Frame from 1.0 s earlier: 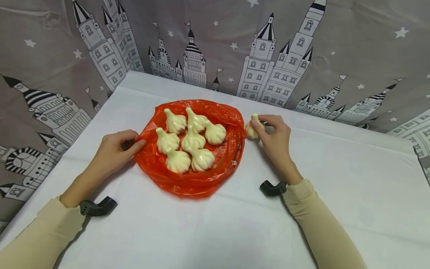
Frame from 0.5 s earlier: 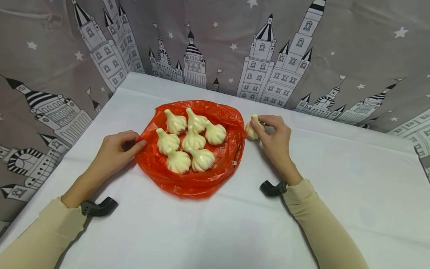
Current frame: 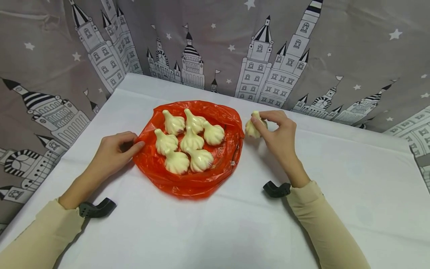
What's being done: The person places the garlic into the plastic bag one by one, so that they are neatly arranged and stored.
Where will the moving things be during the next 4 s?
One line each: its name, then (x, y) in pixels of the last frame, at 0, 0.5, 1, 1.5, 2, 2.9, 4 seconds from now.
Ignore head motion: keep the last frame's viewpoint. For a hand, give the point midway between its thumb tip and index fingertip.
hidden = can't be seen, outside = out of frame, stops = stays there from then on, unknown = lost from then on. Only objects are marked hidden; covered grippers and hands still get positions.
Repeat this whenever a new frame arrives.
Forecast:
white garlic bulb: (254, 127) (248, 129) (234, 140) (225, 150) (220, 152) stops
right hand: (245, 117) (239, 119) (222, 131) (210, 143) (208, 144) (224, 129) (279, 142)

